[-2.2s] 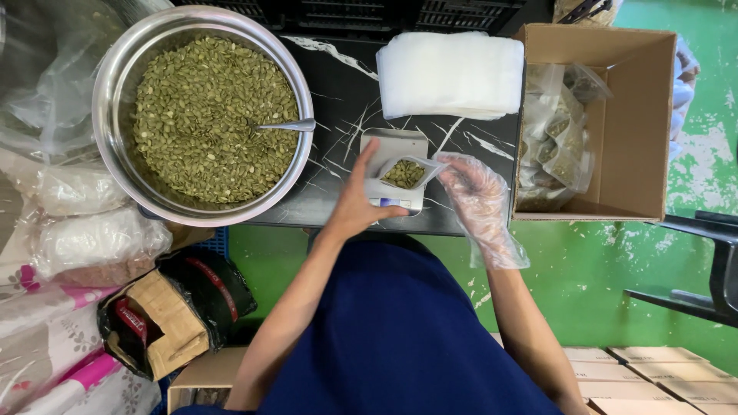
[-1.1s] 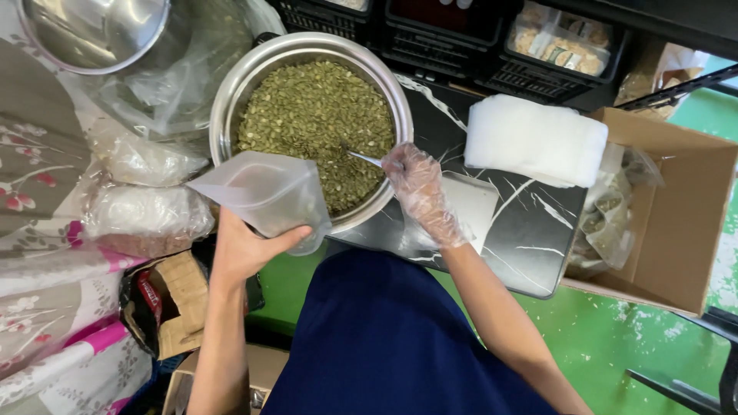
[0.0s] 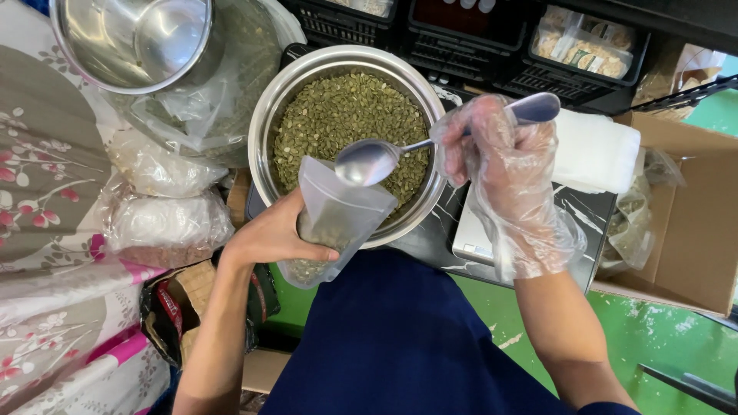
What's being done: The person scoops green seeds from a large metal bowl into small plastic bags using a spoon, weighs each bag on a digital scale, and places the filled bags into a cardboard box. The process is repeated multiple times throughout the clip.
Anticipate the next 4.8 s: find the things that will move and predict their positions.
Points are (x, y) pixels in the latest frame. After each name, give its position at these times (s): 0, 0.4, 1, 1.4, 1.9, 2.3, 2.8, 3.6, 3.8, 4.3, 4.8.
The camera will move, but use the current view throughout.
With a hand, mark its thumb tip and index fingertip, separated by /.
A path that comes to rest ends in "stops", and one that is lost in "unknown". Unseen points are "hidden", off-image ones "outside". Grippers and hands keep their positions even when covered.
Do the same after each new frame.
metal spoon: (421, 144) (382, 170) (422, 140) (398, 151) (412, 159) stops
small translucent plastic pouch: (334, 221) (340, 215) (331, 217) (313, 219) (413, 217) (520, 236) (526, 236) (526, 236) (526, 236) (530, 233) (556, 250)
left hand: (331, 260)/(334, 188) (338, 256)/(348, 182) (331, 264)/(347, 185) (317, 252)/(329, 185) (416, 251)/(420, 190) (515, 252)/(522, 219) (505, 267)/(501, 197) (504, 263)/(491, 194) (510, 262)/(497, 195) (544, 260)/(538, 219) (600, 250)/(582, 241)
right hand: (472, 102)/(442, 137) (398, 114)/(388, 152) (457, 89)/(444, 126) (404, 159)/(399, 167) (506, 182)/(511, 154) (575, 246)/(570, 244) (574, 253)/(586, 232) (573, 256)/(591, 234) (575, 258)/(591, 236) (550, 250)/(566, 230) (580, 238)/(586, 247)

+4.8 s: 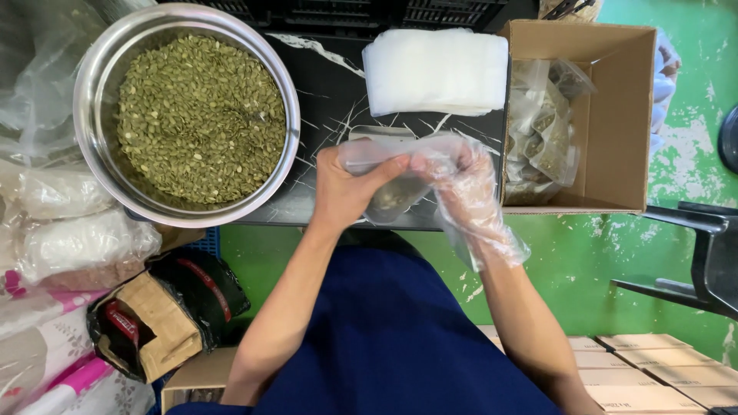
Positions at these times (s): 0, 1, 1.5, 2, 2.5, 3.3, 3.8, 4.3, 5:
small translucent plastic pouch: (392, 175) (395, 160) (396, 177) (420, 138) (568, 104) (544, 99) stops
small translucent plastic pouch: hidden hidden hidden hidden hidden (443, 75) (452, 127) (473, 186) (463, 161)
left hand: (414, 163)/(400, 159) (374, 140)/(376, 153) (376, 150)/(376, 168) (347, 31)/(382, 58) (404, 81)/(351, 53) (392, 83)/(386, 58) (361, 93)/(328, 85) (413, 113)/(402, 68) (453, 74)/(469, 93)
right hand: (411, 158)/(421, 165) (399, 148)/(426, 134) (426, 153)/(428, 154) (379, 202)/(393, 165) (580, 120)/(547, 124) (433, 127)/(420, 134) (486, 139)/(480, 144) (552, 216)/(525, 205) (490, 142)/(508, 140)

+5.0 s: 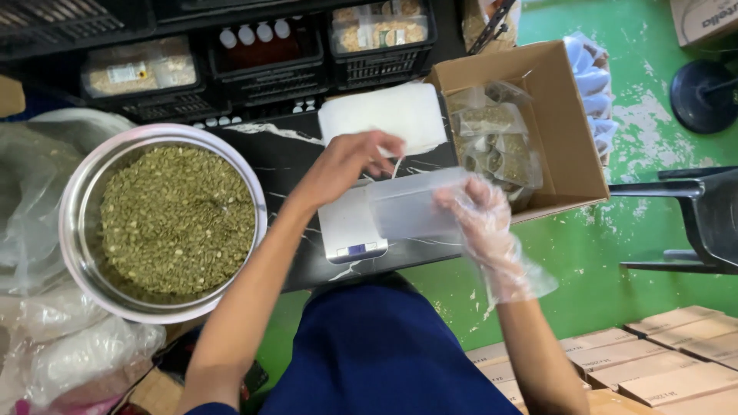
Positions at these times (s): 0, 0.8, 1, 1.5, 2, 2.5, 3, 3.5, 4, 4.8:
small translucent plastic pouch: (415, 204) (290, 201) (324, 197) (314, 183) (295, 172) (278, 193) (296, 211) (297, 206) (305, 253) (196, 262)
left hand: (379, 138)/(402, 146) (331, 276)/(321, 274) (306, 261)/(304, 263) (298, 243)/(302, 248) (273, 220)/(288, 205) (260, 208)/(230, 176) (238, 201)/(236, 204) (240, 207)/(227, 211) (183, 231)/(195, 192) (197, 270)/(196, 201)
right hand: (431, 183)/(450, 176) (325, 263)/(326, 253) (312, 260)/(321, 260) (312, 228)/(313, 226) (333, 202)/(341, 228) (321, 195)/(322, 213) (330, 202)/(336, 226) (363, 209)/(351, 227) (362, 236)/(359, 262) (325, 207)/(313, 169)

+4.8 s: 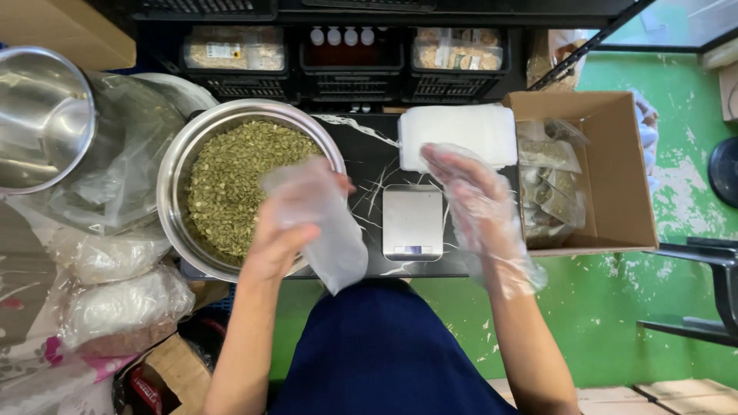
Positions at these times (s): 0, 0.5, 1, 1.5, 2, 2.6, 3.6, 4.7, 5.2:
metal spoon: (310, 184) (310, 184) (290, 173) (288, 172) (255, 159) (289, 137) (239, 148) (283, 167) (202, 166)
small translucent plastic pouch: (321, 221) (191, 222) (150, 223) (147, 209) (220, 188) (161, 203) (215, 179) (150, 196) (233, 173)
left hand: (325, 227)/(326, 167) (225, 221)/(152, 203) (193, 221)/(105, 197) (190, 222)/(103, 173) (261, 220)/(208, 150) (193, 210)/(135, 168) (253, 207)/(202, 140) (185, 211)/(110, 159) (262, 201)/(211, 137)
right hand: (447, 191)/(432, 158) (303, 216)/(304, 181) (298, 154)/(291, 163) (324, 136)/(310, 154) (289, 119)/(281, 150) (307, 121)/(301, 128) (269, 115)/(259, 137) (321, 131)/(307, 149) (241, 150)/(229, 156)

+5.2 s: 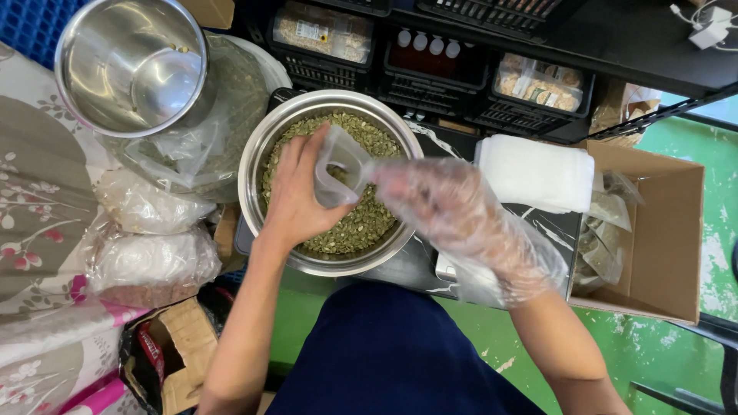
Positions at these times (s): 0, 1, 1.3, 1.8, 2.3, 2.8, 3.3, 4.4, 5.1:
metal spoon: (371, 173) (383, 161) (396, 149) (423, 130) (372, 180) (395, 156) (433, 159) (395, 158) (385, 188)
small translucent plastic pouch: (337, 168) (256, 174) (290, 174) (292, 161) (235, 165) (288, 169) (291, 163) (296, 166) (282, 167)
left hand: (356, 201)/(326, 128) (282, 200)/(228, 132) (311, 205)/(290, 135) (315, 170)/(294, 132) (267, 187)/(211, 116) (309, 199)/(290, 129) (305, 164)/(283, 126) (319, 199)/(300, 127) (315, 183)/(286, 135)
right hand: (416, 167)/(389, 166) (423, 133)/(407, 147) (454, 113)/(425, 133) (475, 127)/(447, 129) (409, 162)/(389, 168) (446, 134)/(420, 146) (486, 152)/(451, 161) (448, 128)/(417, 149) (416, 180)/(400, 178)

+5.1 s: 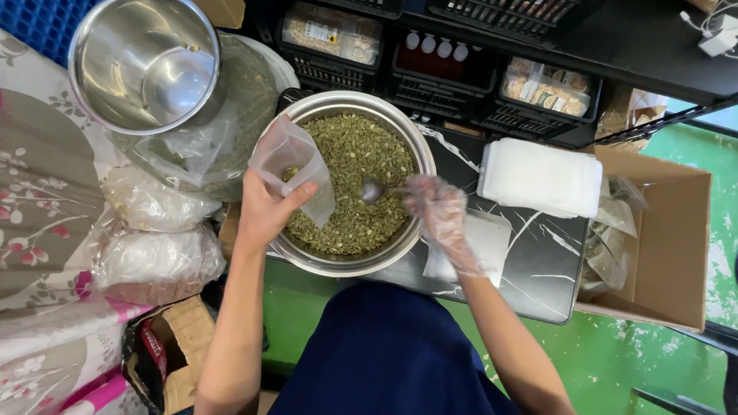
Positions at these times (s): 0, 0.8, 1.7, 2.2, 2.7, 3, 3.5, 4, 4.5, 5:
metal spoon: (394, 190) (401, 200) (401, 200) (401, 200) (401, 200) (401, 200) (392, 197) (390, 195) (411, 188) (432, 178)
small translucent plastic pouch: (294, 167) (516, 242) (517, 255) (517, 255) (519, 243) (451, 240) (272, 199) (259, 178) (283, 169) (329, 170)
left hand: (326, 184)/(298, 135) (523, 269)/(531, 209) (513, 304)/(481, 209) (502, 292)/(487, 221) (519, 271)/(502, 234) (472, 271)/(453, 237) (317, 227)/(283, 200) (301, 207)/(276, 176) (283, 202)/(262, 171) (309, 190)/(306, 158)
right hand: (425, 182)/(409, 180) (547, 249)/(538, 228) (565, 273)/(566, 259) (565, 271)/(563, 261) (558, 264)/(555, 253) (495, 234)/(497, 215) (401, 193)/(407, 178) (397, 186)/(393, 183) (447, 172)/(428, 183) (493, 173)/(453, 185)

